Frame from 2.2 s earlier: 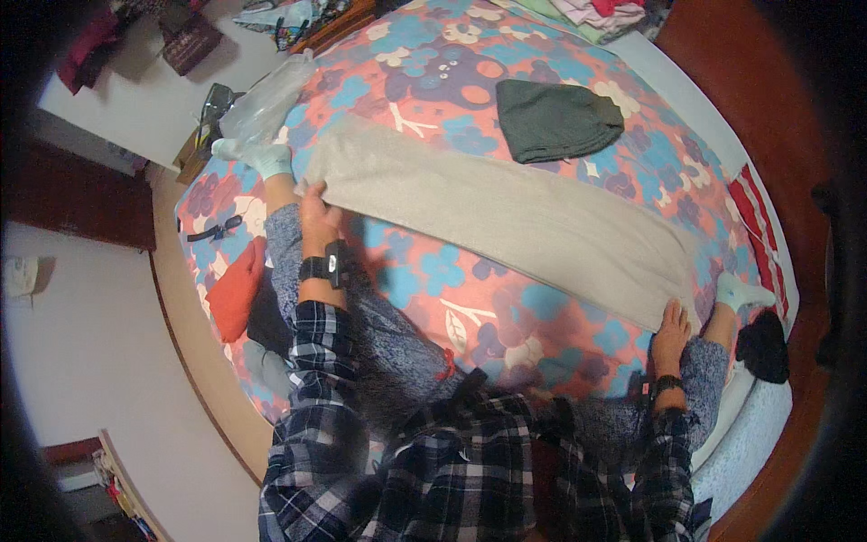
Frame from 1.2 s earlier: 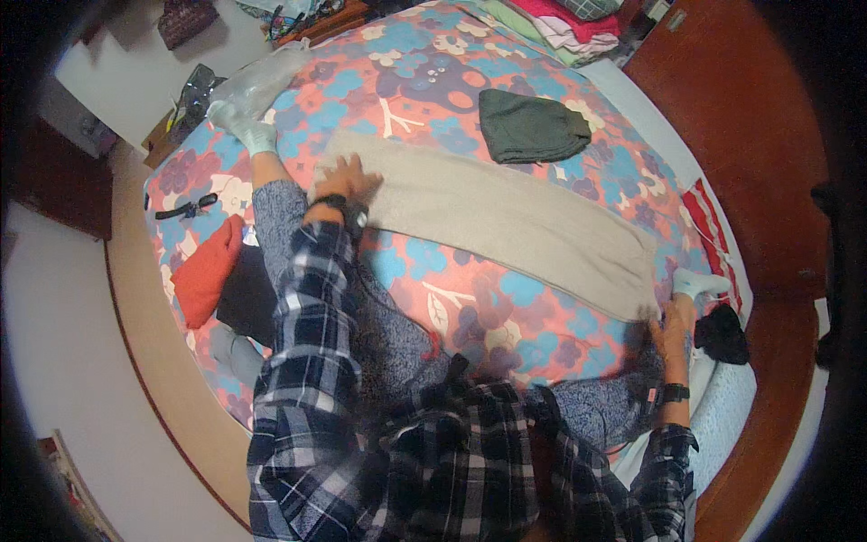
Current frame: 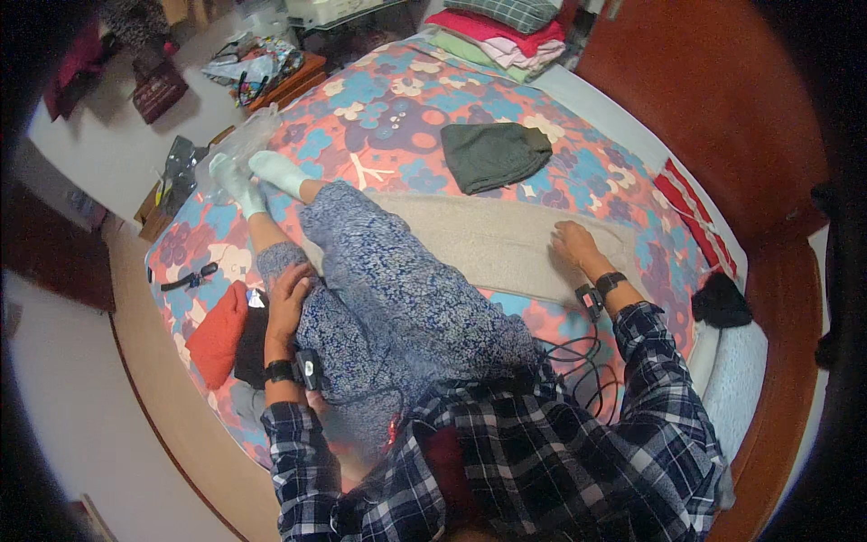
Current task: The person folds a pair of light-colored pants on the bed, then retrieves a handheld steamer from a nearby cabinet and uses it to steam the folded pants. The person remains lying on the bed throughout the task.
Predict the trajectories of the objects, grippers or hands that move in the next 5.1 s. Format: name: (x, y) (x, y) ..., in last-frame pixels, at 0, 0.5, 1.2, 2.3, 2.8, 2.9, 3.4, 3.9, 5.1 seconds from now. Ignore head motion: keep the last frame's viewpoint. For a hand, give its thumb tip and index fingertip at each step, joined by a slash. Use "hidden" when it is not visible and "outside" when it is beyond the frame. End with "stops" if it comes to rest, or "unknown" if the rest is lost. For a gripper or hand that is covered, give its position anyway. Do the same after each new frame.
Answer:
left hand: (310, 279)/(311, 267) outside outside outside (428, 537)/(434, 534) (436, 529)/(440, 526) unknown
right hand: (558, 243)/(558, 225) (544, 243)/(559, 235) (513, 219)/(519, 212) (273, 458)/(243, 441) (322, 484)/(306, 472) (314, 501)/(304, 484) (197, 500)/(195, 492) (150, 468)/(150, 465) unknown

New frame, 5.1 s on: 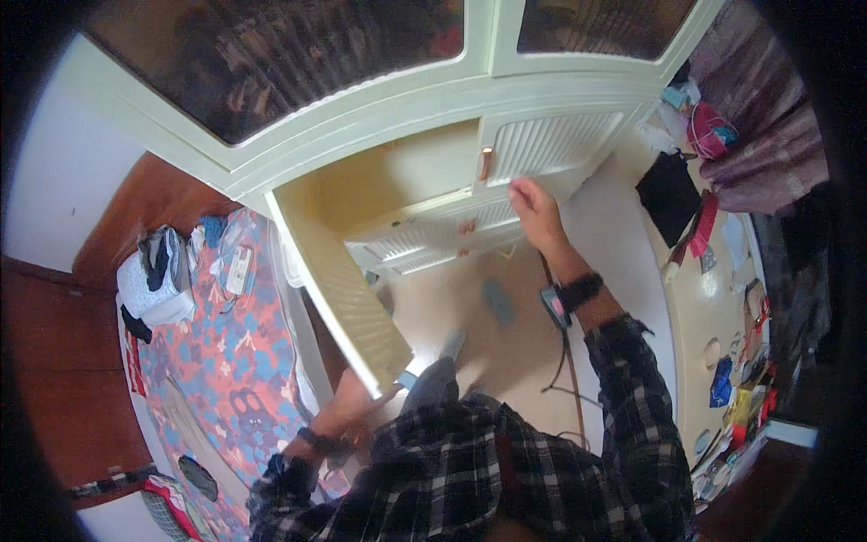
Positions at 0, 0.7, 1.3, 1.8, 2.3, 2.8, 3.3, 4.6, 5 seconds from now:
white louvered cabinet door with stickers: (339, 291) (346, 311) (319, 287) (350, 223) stops
plain white louvered cabinet door: (555, 142) (557, 131) (612, 199) (620, 197) (625, 204) (620, 208) (621, 213) (558, 163) (558, 163)
blue and white handheld steamer (lint remover): hidden hidden hidden hidden hidden hidden hidden (422, 361) (340, 425)
left hand: (400, 383)/(397, 363) (388, 425)/(387, 407) (371, 385)/(369, 373) (448, 363)/(441, 351) (559, 184)/(558, 180) (502, 125)/(500, 131) (506, 120)/(505, 128) (446, 394)/(436, 375) (376, 452)/(351, 447)
right hand: (513, 196)/(515, 190) (504, 158)/(498, 178) (592, 272)/(594, 271) (602, 273)/(605, 274) (607, 302)/(615, 280) (604, 310)/(604, 292) (600, 313)/(597, 294) (475, 361)/(466, 339) (350, 439)/(339, 416)

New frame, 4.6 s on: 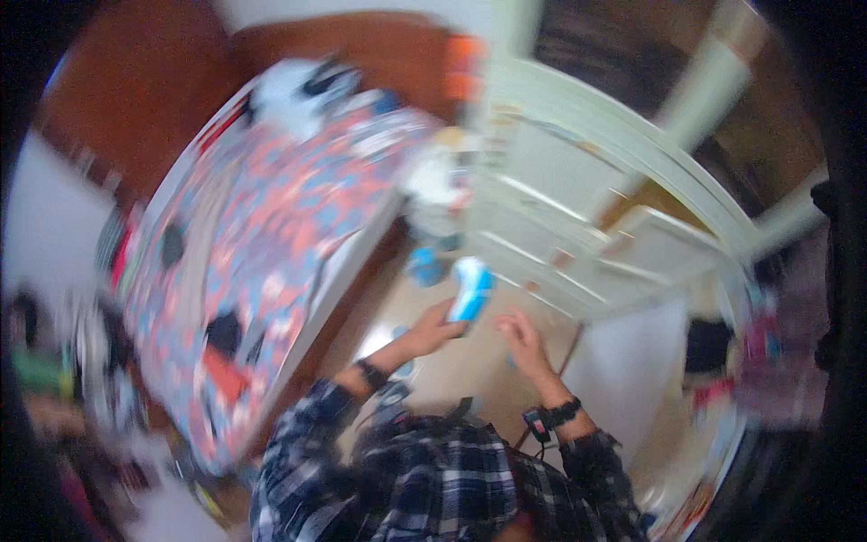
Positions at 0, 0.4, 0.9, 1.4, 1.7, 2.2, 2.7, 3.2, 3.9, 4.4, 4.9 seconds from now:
blue and white handheld steamer (lint remover): (470, 290) (368, 277) (279, 280) (190, 226) (173, 274) (169, 308) (185, 332) (178, 249) (196, 216) (206, 222) (217, 221)
left hand: (464, 328)/(467, 312) (369, 323)/(356, 301) (274, 372)/(260, 361) (240, 373)/(229, 382) (245, 373)/(232, 381) (245, 375)/(233, 382) (244, 386)/(234, 396) (246, 351)/(250, 361) (201, 297)/(198, 303) (231, 325)/(227, 336) (205, 315)/(205, 325)
right hand: (501, 328)/(506, 310) (361, 296)/(369, 275) (277, 285)/(281, 282) (187, 232)/(198, 227) (166, 278)/(183, 273) (167, 305)/(174, 312) (186, 324)/(192, 331) (174, 239)/(184, 252) (190, 205)/(195, 219) (204, 214)/(208, 225) (214, 216)/(218, 221)

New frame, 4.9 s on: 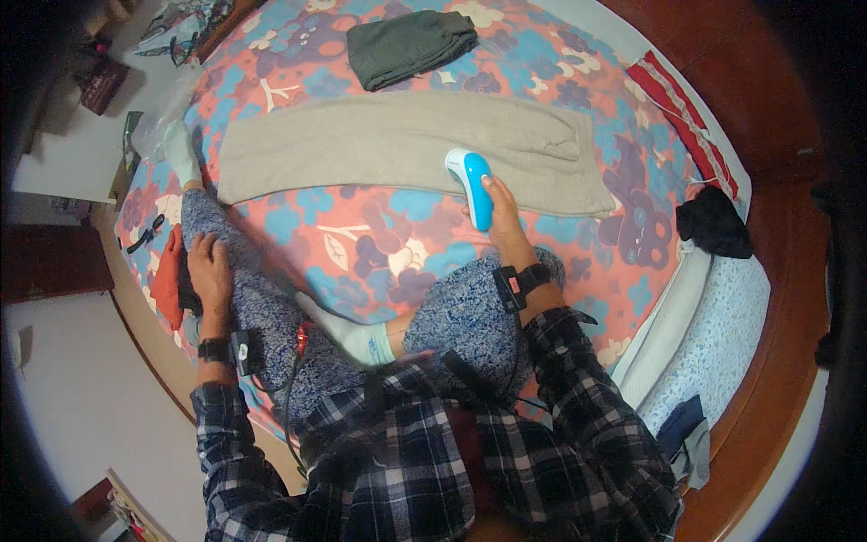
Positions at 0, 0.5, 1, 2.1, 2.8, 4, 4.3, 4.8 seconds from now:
blue and white handheld steamer (lint remover): (473, 184) (487, 179) (540, 189) (449, 172) (365, 161) (332, 160) (353, 151) (316, 160)
left hand: (218, 245)/(214, 236) (298, 261)/(296, 256) (304, 258)/(301, 254) (320, 205)/(315, 171) (313, 205)/(303, 174) (295, 198)/(284, 188) (293, 192)/(282, 173) (313, 204)/(305, 192)
right hand: (484, 176)/(476, 179) (491, 175)/(489, 178) (532, 183)/(550, 181) (441, 180)/(458, 164) (358, 179)/(381, 144) (328, 178)/(342, 144) (345, 164)/(363, 133) (315, 175)/(322, 139)

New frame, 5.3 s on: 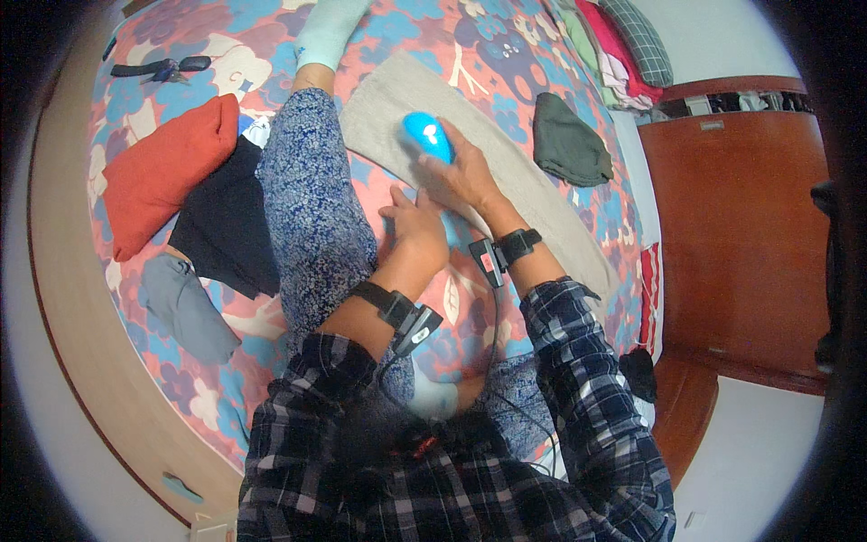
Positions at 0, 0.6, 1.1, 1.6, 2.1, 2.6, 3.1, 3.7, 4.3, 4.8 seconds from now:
blue and white handheld steamer (lint remover): (425, 138) (373, 129) (407, 81) (424, 86) (488, 133) (440, 109) (502, 177) (553, 232) (508, 193) (472, 192)
left hand: (434, 237)/(425, 206) (435, 241)/(431, 204) (429, 245)/(426, 208) (425, 244)/(423, 205) (420, 236)/(420, 198) (422, 234)/(419, 200) (418, 237)/(419, 195) (415, 235)/(419, 191) (439, 221)/(434, 192) (476, 217)/(457, 181)
right hand: (425, 160)/(441, 122) (384, 148)/(387, 108) (401, 97)/(426, 69) (418, 101)/(444, 80) (478, 144)/(506, 126) (432, 124)/(451, 103) (494, 192)/(514, 167) (544, 236)/(558, 230) (497, 200)/(512, 190) (489, 228)/(482, 216)

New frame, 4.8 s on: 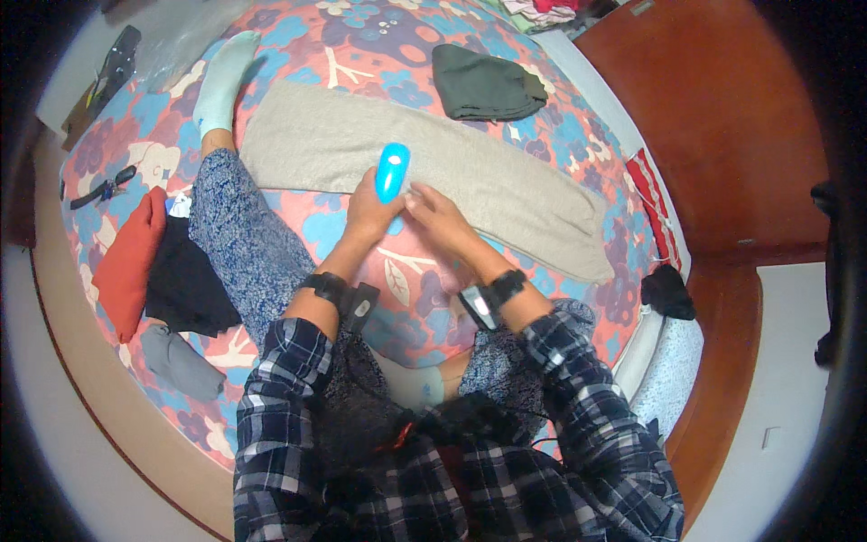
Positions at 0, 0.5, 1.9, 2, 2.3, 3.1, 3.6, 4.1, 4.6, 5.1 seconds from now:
blue and white handheld steamer (lint remover): (392, 172) (321, 139) (521, 179) (515, 174) (424, 128) (551, 178) (523, 162) (418, 128) (428, 150) (513, 201)
left hand: (403, 193)/(376, 168) (333, 157)/(313, 158) (520, 197)/(504, 180) (515, 194)/(498, 177) (433, 147)/(406, 138) (550, 194)/(534, 180) (524, 180)/(506, 163) (423, 145)/(397, 135) (435, 172)/(411, 161) (515, 222)/(497, 201)
right hand: (415, 198)/(410, 190) (562, 207)/(553, 202) (587, 210)/(578, 204) (586, 210)/(577, 204) (583, 210)/(576, 203) (580, 212)/(573, 206) (579, 210)/(572, 205) stops

